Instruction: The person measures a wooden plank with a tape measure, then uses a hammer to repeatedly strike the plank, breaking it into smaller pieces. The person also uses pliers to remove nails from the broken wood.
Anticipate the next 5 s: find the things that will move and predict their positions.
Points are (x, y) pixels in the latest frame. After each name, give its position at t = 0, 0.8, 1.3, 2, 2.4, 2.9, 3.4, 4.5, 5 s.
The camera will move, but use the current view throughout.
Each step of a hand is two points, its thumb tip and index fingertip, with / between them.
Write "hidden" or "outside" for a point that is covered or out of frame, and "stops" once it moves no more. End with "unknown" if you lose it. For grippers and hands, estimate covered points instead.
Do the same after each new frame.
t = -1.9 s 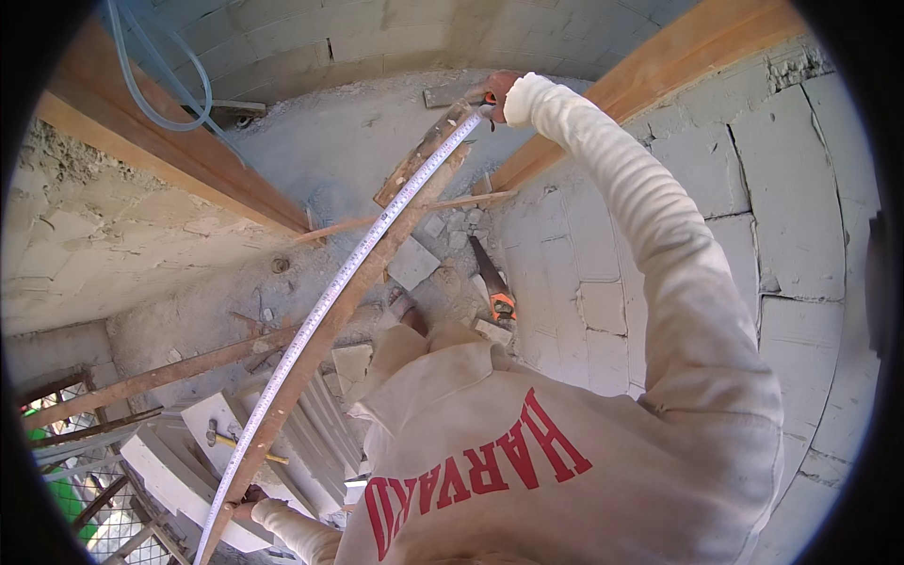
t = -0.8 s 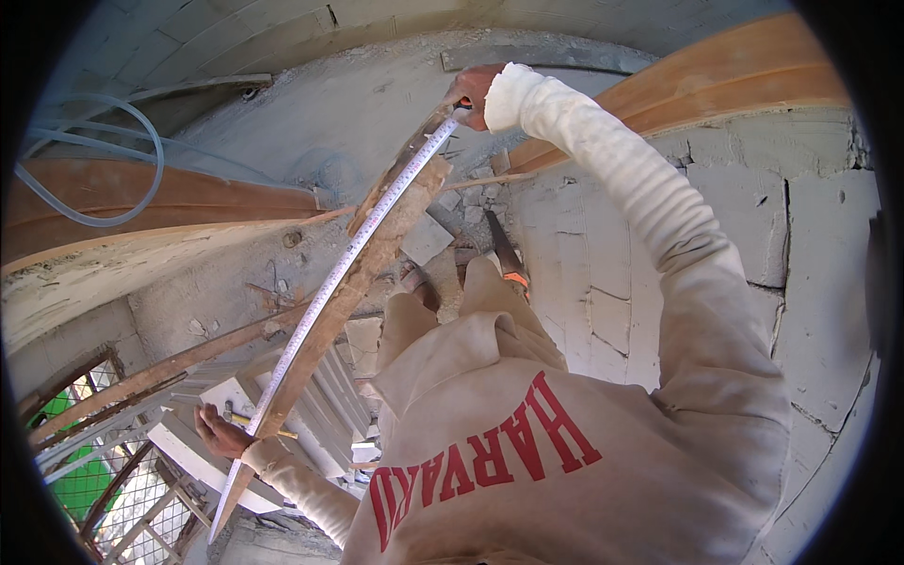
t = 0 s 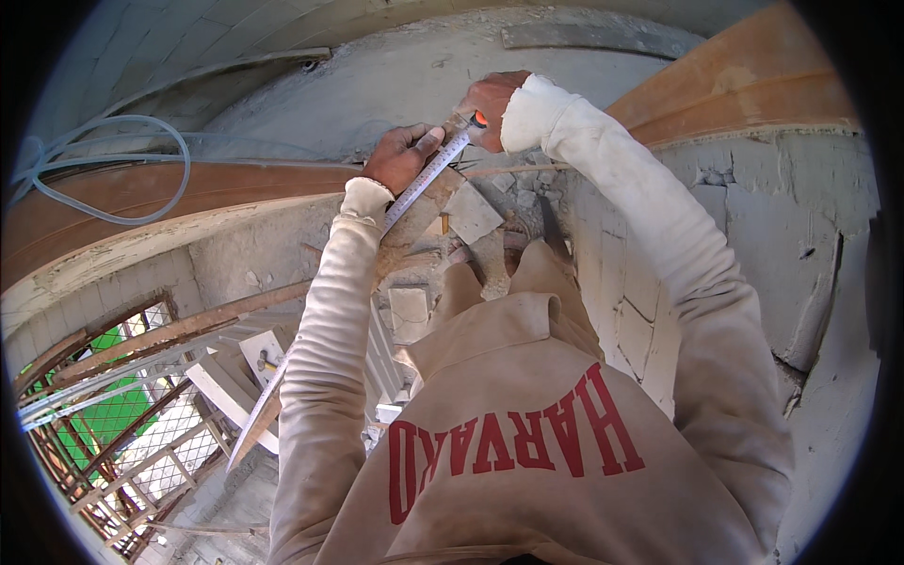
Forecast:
right hand: (484, 138)/(479, 116) (481, 138)/(485, 116) (478, 135)/(468, 101) (476, 132)/(468, 99) (477, 129)/(478, 115) stops

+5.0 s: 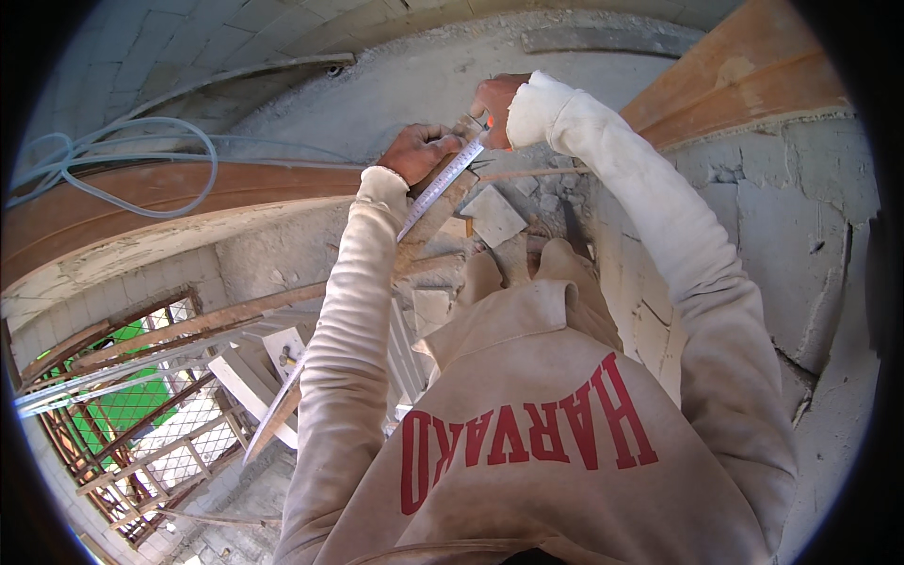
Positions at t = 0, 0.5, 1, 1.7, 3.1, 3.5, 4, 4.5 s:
long wooden plank: (403, 257) (406, 252) (408, 251) (286, 419) stops
orange and black tape measure: (489, 124) (542, 186) (555, 212) (577, 237) (604, 289) (556, 320) (500, 370) (451, 391)
left hand: (458, 143)/(459, 148) (460, 145)/(458, 148) (458, 143)/(458, 145) (340, 171)/(346, 166) (305, 393)/(304, 385) (293, 390)/(292, 380) (296, 383)/(294, 371) (281, 415)/(278, 406)
right hand: (497, 140)/(500, 120) (541, 199)/(547, 184) (556, 224)/(566, 216) (578, 248)/(579, 245) (599, 306)/(607, 300) (547, 333)/(555, 321) (487, 379)/(486, 353) (451, 411)/(444, 381)

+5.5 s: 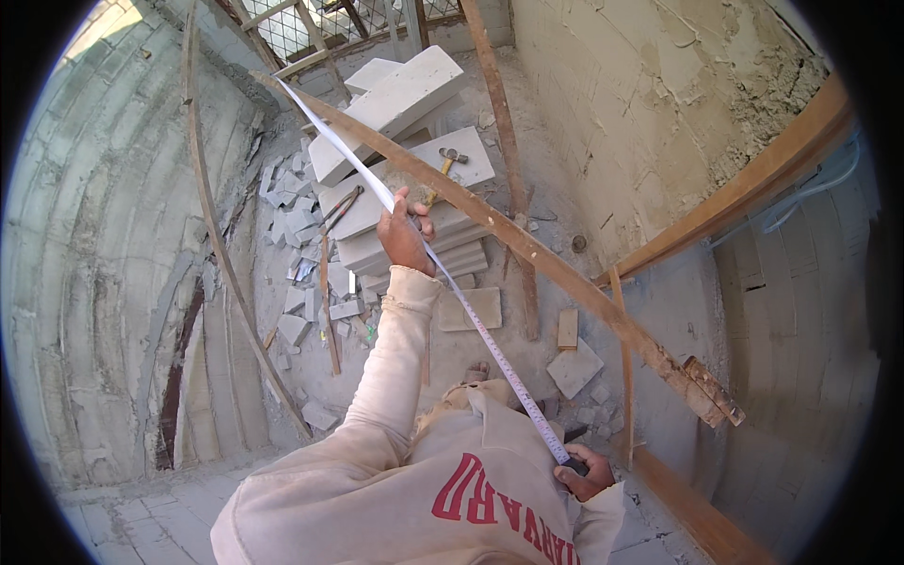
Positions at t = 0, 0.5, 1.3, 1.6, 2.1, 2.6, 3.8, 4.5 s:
long wooden plank: (487, 218) (487, 218) (487, 218) (487, 218) (487, 218) (487, 218) (581, 293) (482, 205)
orange and black tape measure: (573, 466) (575, 430) (574, 475) (584, 485) (586, 474) (611, 482) hidden (581, 474)
left hand: (407, 204)/(412, 197) (403, 175)/(408, 175) (451, 212)/(455, 212) (430, 206)/(452, 206) (510, 232)/(520, 240) (604, 367)/(600, 369) (621, 317)/(618, 300) (579, 314)/(582, 286)
right hand: (559, 471)/(561, 455) (563, 434)/(569, 413) (555, 482)/(559, 471) (551, 489)/(557, 473) (549, 471)/(555, 457) (578, 474)/(587, 448) (471, 482)/(463, 485) (603, 476)/(593, 475)

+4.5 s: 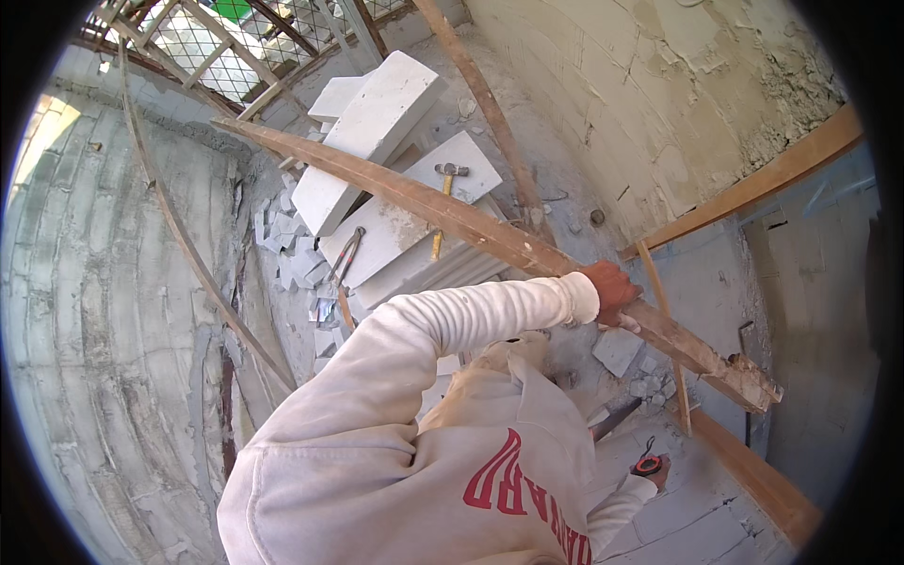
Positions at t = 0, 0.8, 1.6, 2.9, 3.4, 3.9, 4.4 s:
long wooden plank: (501, 240) (563, 241) (595, 262) stops
orange and black tape measure: (648, 465) (562, 486) (528, 443) (554, 441) stops
yellow-handled hammer: (445, 198) (445, 198) (445, 198) (442, 225) (482, 264) (673, 453) (541, 498)
left hand: (626, 330)/(623, 295) (635, 267)/(614, 263) (466, 398)/(467, 356) (431, 260)/(417, 256) (462, 306)/(446, 308) (591, 442)/(588, 432) outside
right hand: (667, 456)/(658, 456) (584, 483)/(581, 481) (533, 435)/(532, 440) (570, 474)/(567, 473) (535, 401)/(541, 397) (643, 436)/(642, 428) (516, 484)/(513, 489)

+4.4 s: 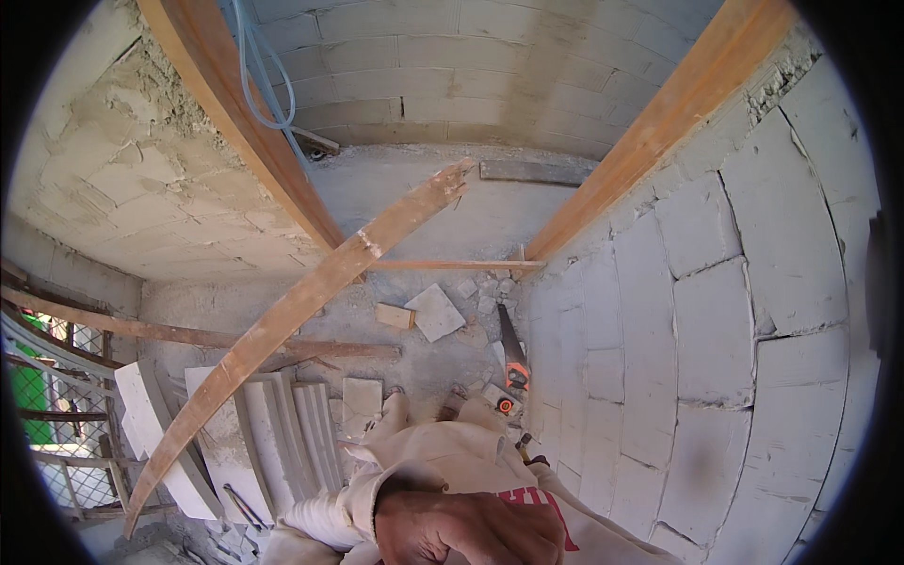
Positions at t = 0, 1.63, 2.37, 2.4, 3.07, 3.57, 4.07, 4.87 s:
long wooden plank: (261, 339) (261, 339) (247, 346) (246, 345) (241, 353) (228, 338) (204, 337) (241, 346)
yellow-handled hammer: (525, 449) (526, 425) (396, 283) (393, 276) (410, 332) (374, 264) (341, 218) (382, 261)
left hand: outside (501, 563)/(531, 554) (336, 271)/(315, 285) (337, 271)/(316, 287) (338, 271)/(317, 289) (321, 254)/(303, 277) (300, 232)/(282, 260) (326, 269)/(304, 288)
right hand: (518, 461)/(526, 464) (522, 444)/(526, 444) (418, 310)/(433, 325) (414, 306)/(428, 321) (395, 309)/(409, 315) (399, 294)/(418, 294) (362, 246)/(392, 254) (411, 282)/(429, 291)

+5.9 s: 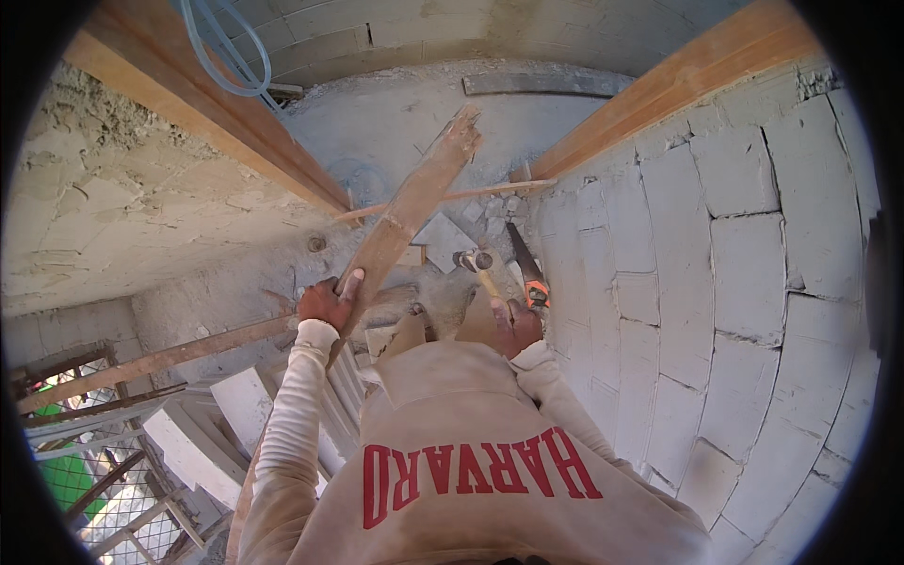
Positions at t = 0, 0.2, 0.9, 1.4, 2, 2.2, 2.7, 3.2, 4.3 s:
long wooden plank: (339, 328) (341, 335) (390, 240) (397, 238) (391, 238) (394, 234) (387, 226) (377, 222) (372, 222)
yellow-handled hammer: (487, 284) (520, 276) (569, 94) (514, 162) (585, 86) (525, 137) (511, 152) (536, 117) (534, 56)
left hand: (361, 274)/(337, 293) (366, 275)/(339, 282) (432, 222)/(398, 229) (433, 224)/(399, 231) (425, 223)/(393, 232) (426, 220)/(396, 227) (418, 211)/(388, 226) (409, 207)/(382, 220) (408, 202)/(376, 219)
right hand: (494, 303)/(505, 314) (528, 293)/(526, 317) (566, 113)/(565, 147) (534, 164)/(547, 187) (585, 100)/(582, 133) (548, 141)/(549, 168) (530, 160)/(531, 189) (541, 135)/(535, 151) (550, 62)/(547, 96)

